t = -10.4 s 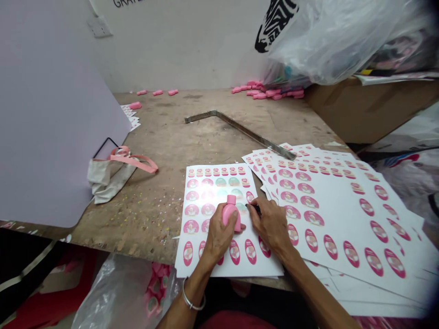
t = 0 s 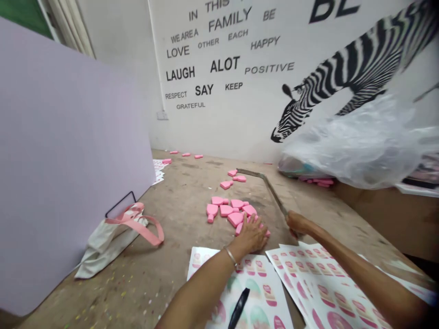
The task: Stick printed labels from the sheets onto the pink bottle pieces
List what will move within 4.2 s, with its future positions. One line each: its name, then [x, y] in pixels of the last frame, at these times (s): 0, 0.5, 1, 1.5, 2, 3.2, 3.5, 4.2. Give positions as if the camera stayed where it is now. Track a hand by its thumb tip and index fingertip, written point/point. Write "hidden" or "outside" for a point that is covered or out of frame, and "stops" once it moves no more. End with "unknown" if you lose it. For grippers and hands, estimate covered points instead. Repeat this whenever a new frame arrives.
bent metal bar: hidden hidden [256, 218] [271, 211] stops
black pen-shaped tool: [239, 309] [239, 309] [239, 309] [239, 309] [237, 314] [295, 327] outside outside
pile of pink bottle pieces: [233, 211] [212, 220] [184, 231] stops
pink bottle piece: hidden hidden hidden [156, 273] outside outside outside outside
left hand: [269, 238]/[268, 229] [206, 235]/[206, 225] [161, 268]/[165, 258] [160, 277]/[158, 260] outside outside outside [250, 322]/[254, 326]

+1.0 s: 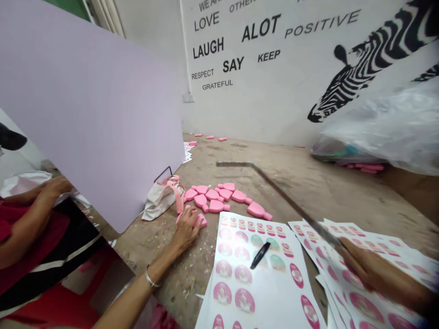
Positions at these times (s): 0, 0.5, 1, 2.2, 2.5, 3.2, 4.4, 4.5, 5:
bent metal bar: [281, 193] [297, 188] stops
black pen-shaped tool: [260, 255] [260, 255] [260, 255] [309, 274] [304, 281] [326, 282] [306, 265] [307, 269] [223, 228]
pink bottle piece: hidden [196, 223] [241, 282] [277, 277] [281, 274] [274, 265] [277, 275] [278, 279] outside
pale green printed label: hidden hidden hidden [294, 267] [294, 267] [298, 273] [281, 282] [280, 286] hidden
left hand: [200, 219]/[202, 214] [199, 225]/[196, 215] [246, 281]/[244, 279] [287, 273]/[282, 273] [289, 270]/[284, 269] [272, 255]/[275, 261] [279, 269]/[280, 268] [275, 269]/[275, 266] outside
right hand: [337, 250]/[337, 248] [261, 214]/[266, 210] [257, 268]/[245, 245] [303, 275]/[303, 275] [304, 282]/[303, 284] [311, 276]/[317, 281] [289, 275]/[296, 262] [281, 273]/[290, 250] [212, 243]/[223, 227]

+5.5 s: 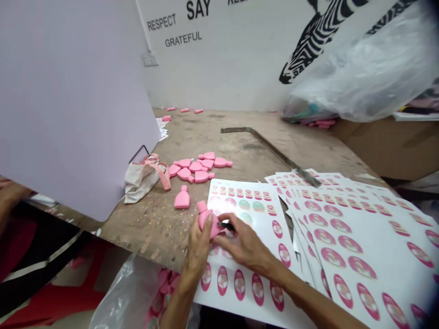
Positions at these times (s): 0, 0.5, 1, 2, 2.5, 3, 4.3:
black pen-shaped tool: [228, 226] [258, 216] [256, 213] [258, 220] [250, 217] [262, 208] hidden
pink bottle piece: [209, 221] [235, 222] [236, 221] [232, 221] [230, 221] [230, 221] hidden
pale green printed label: [246, 209] [246, 209] [249, 212] [237, 225] [234, 225] [233, 227] hidden
left hand: [212, 212]/[210, 213] [244, 213]/[242, 216] [243, 214]/[241, 217] [216, 208]/[237, 212] [220, 214]/[228, 215] [215, 210]/[236, 215] unknown
right hand: [219, 232]/[221, 218] [257, 214]/[258, 216] [250, 214]/[254, 214] [241, 216]/[238, 217] [237, 218]/[239, 210] [252, 208]/[248, 203] [175, 205]/[185, 186]

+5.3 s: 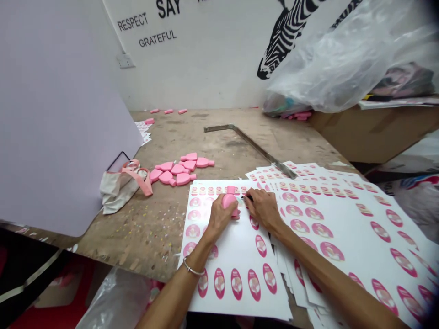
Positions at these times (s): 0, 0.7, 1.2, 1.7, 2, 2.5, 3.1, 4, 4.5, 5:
black pen-shaped tool: [248, 197] [247, 201] [247, 199] [245, 196] [247, 197] [249, 201] [250, 203] [254, 208] [251, 213] [250, 212]
pink bottle piece: [230, 202] [229, 202] [229, 203] [229, 203] [230, 202] [230, 202] [229, 202] [221, 216] [219, 216] [217, 216]
pale green printed label: [240, 202] [240, 202] [240, 202] [240, 202] [240, 202] [242, 203] [238, 200] [227, 208] [225, 211] [224, 211]
left hand: [240, 199]/[235, 199] [237, 197]/[233, 198] [235, 196]/[233, 198] [235, 195]/[233, 198] [235, 195]/[233, 198] [234, 195]/[232, 198] [234, 196]/[232, 199] [208, 198]/[231, 203] [206, 198]/[231, 203] [215, 202]/[229, 205]
right hand: [246, 197]/[246, 198] [243, 200]/[246, 200] [242, 199]/[245, 200] [245, 195]/[244, 197] [244, 195]/[244, 199] [249, 201]/[249, 204] [239, 198]/[247, 202] [234, 210]/[232, 205] [232, 213]/[231, 206] [230, 212]/[231, 205]

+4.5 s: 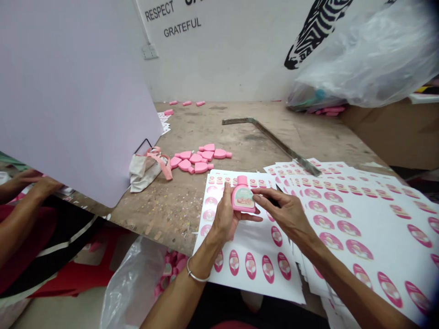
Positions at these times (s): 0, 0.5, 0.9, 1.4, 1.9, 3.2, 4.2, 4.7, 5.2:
black pen-shaped tool: [274, 199] [272, 198] [273, 187] [264, 182] [213, 163] [253, 191] [268, 189] [266, 197] [262, 199]
pink bottle piece: [244, 196] [243, 196] [246, 198] [221, 215] hidden hidden hidden hidden hidden
pink bottle piece: [202, 167] [202, 167] [202, 167] [202, 167] [200, 167] [233, 192] [231, 191] [235, 196] [233, 197]
pale green printed label: [244, 198] [243, 197] [247, 201] [218, 214] hidden hidden hidden hidden hidden
pale green printed label: hidden hidden hidden [241, 193] [241, 193] [241, 193] [244, 178] [236, 195] [234, 198]
left hand: [229, 182]/[252, 189] [238, 185]/[251, 191] [256, 208]/[255, 195] [225, 212]/[229, 212] [161, 243]/[164, 234] [238, 187]/[236, 190] [234, 185]/[235, 187] [224, 185]/[243, 193] [221, 185]/[241, 193]
right hand: [254, 197]/[251, 192] [253, 197]/[252, 191] [251, 193]/[260, 174] [251, 179]/[253, 177] [208, 166]/[210, 166] [248, 191]/[252, 192] [248, 175]/[258, 185] [246, 194]/[243, 192] [243, 197]/[241, 194]

